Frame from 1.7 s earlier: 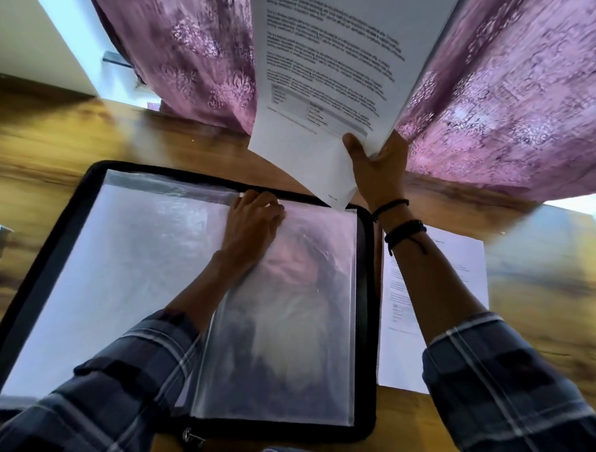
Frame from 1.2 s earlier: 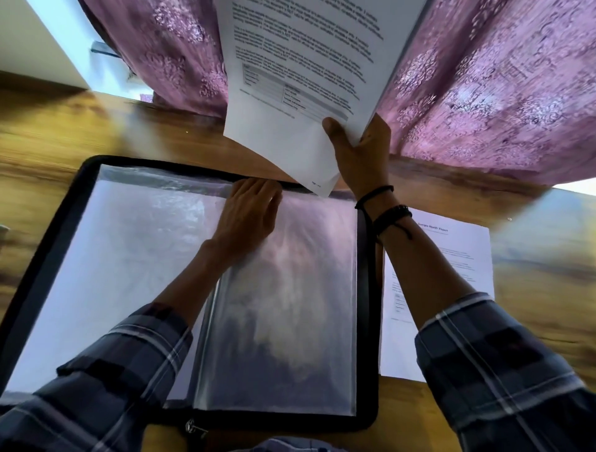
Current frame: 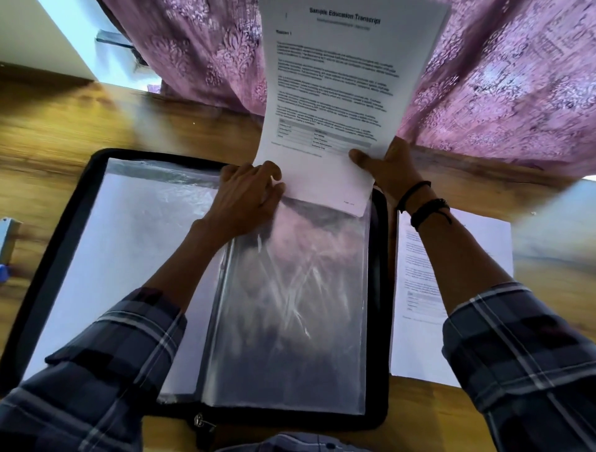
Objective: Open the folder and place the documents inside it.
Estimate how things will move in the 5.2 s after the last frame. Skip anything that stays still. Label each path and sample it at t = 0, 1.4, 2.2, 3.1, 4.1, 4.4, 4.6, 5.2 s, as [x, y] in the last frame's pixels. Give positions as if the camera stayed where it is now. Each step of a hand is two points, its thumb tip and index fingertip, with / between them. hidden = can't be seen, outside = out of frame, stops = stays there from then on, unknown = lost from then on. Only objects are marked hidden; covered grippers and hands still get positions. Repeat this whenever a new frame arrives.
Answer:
stapled education transcript: [333, 98] [305, 203] [295, 234] [294, 296] stops
left hand: [276, 186]/[272, 181] [327, 192]/[320, 189] [276, 187]/[271, 186] [284, 220]/[277, 188] [279, 352]/[257, 299] [276, 349]/[257, 298] stops
right hand: [351, 156]/[354, 137] [346, 165]/[346, 155] [322, 158]/[311, 152] [303, 283]/[319, 238] [346, 363]/[375, 338] [338, 377]/[362, 355] [335, 379]/[353, 363] [347, 366]/[358, 364]

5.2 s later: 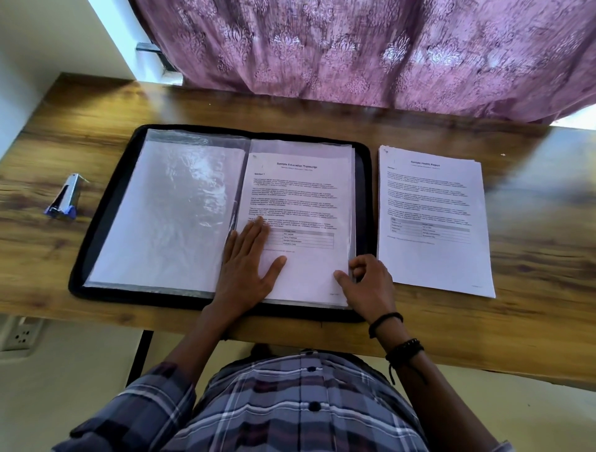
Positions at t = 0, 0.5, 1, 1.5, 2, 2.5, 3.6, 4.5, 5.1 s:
stapled education transcript: [293, 222] [293, 222] [292, 222] [267, 193] [262, 204] [223, 212] [175, 213] [167, 213] [167, 213]
stapled health report: [433, 216] [433, 216] [433, 216] [433, 216] [433, 216] [433, 216] [433, 216] [433, 216] [401, 214]
clear plastic sleeve: [293, 219] [293, 219] [292, 219] [267, 188] [259, 199] [223, 207] [176, 207] [168, 209] [168, 209]
clear plastic sleeve: hidden hidden hidden hidden [281, 255] [300, 222] [287, 218] stops
left hand: [280, 256]/[264, 224] [280, 257]/[264, 224] [280, 253]/[266, 224] [276, 208]/[270, 218] [262, 207]/[251, 225] [190, 194]/[194, 208] [200, 215]/[194, 187] [377, 243]/[370, 214] [386, 220]/[373, 217]
right hand: [339, 271]/[348, 268] [338, 268]/[352, 257] [334, 257]/[341, 267] [269, 281]/[282, 279] [263, 282]/[283, 240] [336, 237]/[330, 224] [314, 257]/[336, 218] [406, 250]/[436, 228] [420, 265]/[431, 248]

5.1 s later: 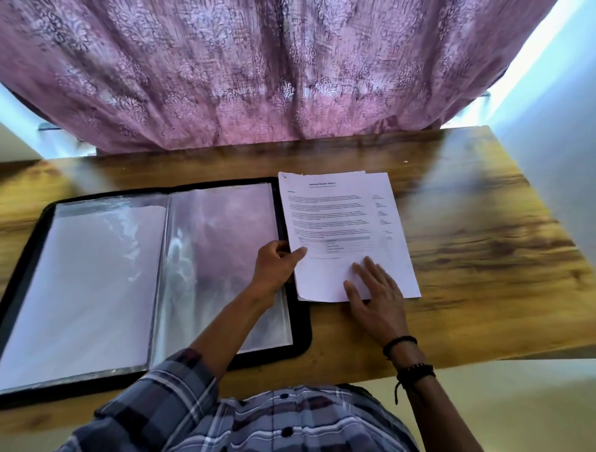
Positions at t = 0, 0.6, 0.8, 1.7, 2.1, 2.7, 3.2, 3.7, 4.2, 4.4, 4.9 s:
stapled health report: [333, 233] [332, 171] [328, 186] [272, 203] [250, 213] [225, 96] [152, 138] [174, 149] [154, 126] [156, 126] [167, 127]
clear plastic sleeve: [223, 266] [223, 266] [223, 266] [223, 266] [223, 266] [237, 286] [236, 285] [232, 282] [224, 274] [222, 271] [222, 269]
left hand: [305, 247]/[295, 245] [281, 215]/[282, 200] [282, 221]/[277, 204] [231, 223]/[229, 207] [205, 213]/[211, 212] [198, 204]/[196, 197] [193, 209]/[188, 198] [191, 208]/[196, 204] [201, 195]/[189, 188] [216, 193]/[204, 178] [218, 180]/[219, 176]
right hand: [345, 282]/[356, 263] [365, 237]/[365, 220] [341, 238]/[346, 222] [300, 233]/[293, 217] [269, 230]/[266, 209] [224, 148]/[210, 123] [185, 142]/[186, 137] [202, 116]/[192, 106] [188, 118]/[183, 109] [184, 116]/[190, 109] [197, 125]/[197, 118]

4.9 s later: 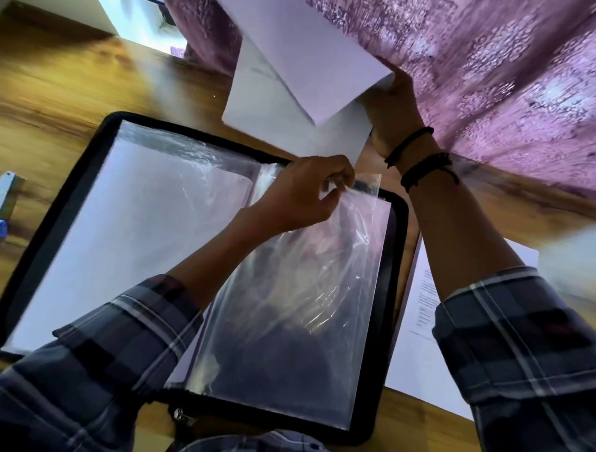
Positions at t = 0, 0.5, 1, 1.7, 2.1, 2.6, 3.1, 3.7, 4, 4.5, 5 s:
stapled health report: [303, 75] [349, 88] [354, 80] [334, 102] [332, 150] [308, 229] [296, 276] [299, 301] [299, 301] [299, 301] [272, 309]
clear plastic sleeve: [296, 294] [297, 298] [294, 294] [295, 297] [297, 293] [295, 289] [295, 282] [299, 298] [299, 298] [299, 298] [273, 303]
left hand: [342, 188]/[346, 184] [327, 186]/[317, 164] [288, 158]/[273, 166] [366, 188]/[361, 190] [362, 196]/[353, 191] [284, 176]/[282, 174] [283, 177]/[280, 172] [305, 293]/[297, 254] [309, 329]/[298, 288] [302, 346]/[291, 311] [287, 333]/[274, 317]
right hand: [346, 90]/[346, 75] [365, 146]/[369, 128] [372, 136]/[376, 114] [360, 128]/[357, 128] [370, 137]/[367, 138] [365, 175]/[360, 157] [317, 156]/[344, 189] [358, 319]/[375, 297] [353, 342]/[372, 320] [342, 350]/[370, 330] [268, 415]/[274, 375]

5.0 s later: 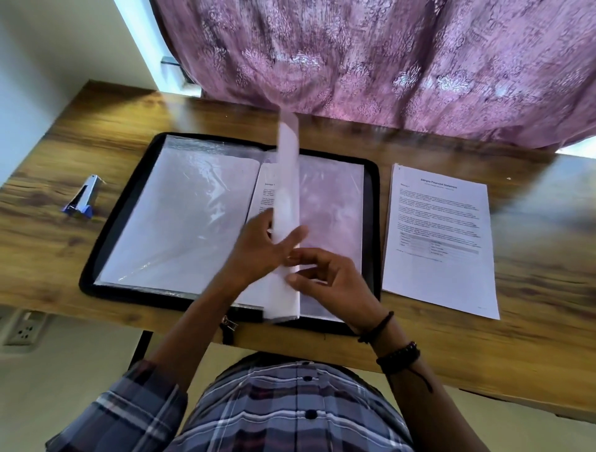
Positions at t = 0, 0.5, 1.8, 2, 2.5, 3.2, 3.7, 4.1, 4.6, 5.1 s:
stapled health report: [284, 219] [189, 216] [176, 221] stops
stapled financial statement: [440, 236] [440, 236] [440, 236] [426, 239] [435, 243] [434, 254] [465, 174] [466, 187] [471, 176] [410, 159]
clear plastic sleeve: [284, 214] [191, 212] [178, 218] stops
left hand: [296, 227]/[286, 223] [150, 209]/[130, 205] [420, 244]/[389, 230] [417, 244]/[394, 233] [411, 246]/[391, 229] [442, 235]/[434, 225] [447, 178]/[453, 157] [434, 196]/[433, 180] [434, 199]/[431, 184] [367, 177]/[370, 164]
right hand: [290, 275]/[291, 257] [286, 277]/[294, 257] [451, 273]/[485, 282] [473, 268]/[485, 272] [510, 276]/[508, 280] [493, 288]/[491, 282] [500, 237]/[514, 209] [492, 234]/[505, 229] [495, 231]/[508, 213] [433, 205]/[441, 181]

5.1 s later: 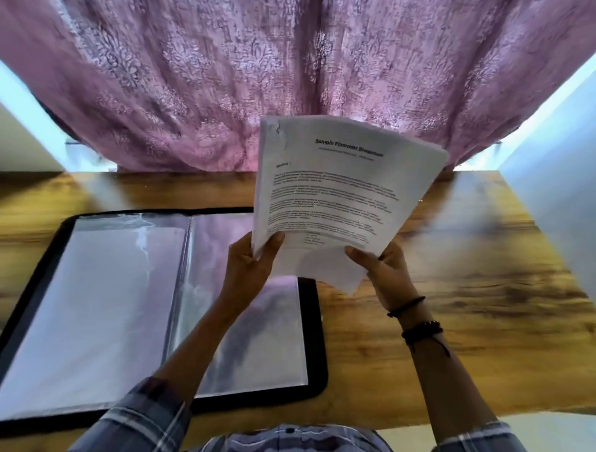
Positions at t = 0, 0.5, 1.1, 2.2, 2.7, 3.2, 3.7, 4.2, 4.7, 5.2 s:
stapled financial statement: [331, 200] [270, 184] [227, 117] [183, 124] [203, 132] [231, 153] [230, 164] [244, 197] [242, 228] [243, 253]
clear plastic sleeve: [247, 312] [247, 312] [243, 305] [238, 294] [236, 291] [241, 297] [244, 303] [244, 303] [244, 306] [244, 300]
left hand: [279, 236]/[279, 224] [231, 214]/[232, 202] [220, 228]/[219, 227] [237, 223]/[230, 213] [243, 205]/[250, 201] [208, 207]/[208, 202] [203, 209]/[199, 211] [238, 216]/[237, 216] [208, 218]/[207, 219] [208, 215]/[205, 216]
right hand: [347, 250]/[348, 226] [291, 223]/[289, 204] [258, 151]/[260, 149] [219, 156]/[217, 153] [232, 167]/[235, 166] [259, 173]/[262, 181] [254, 180]/[258, 181] [270, 198]/[265, 195] [265, 190]/[273, 173] [261, 183]/[269, 187]

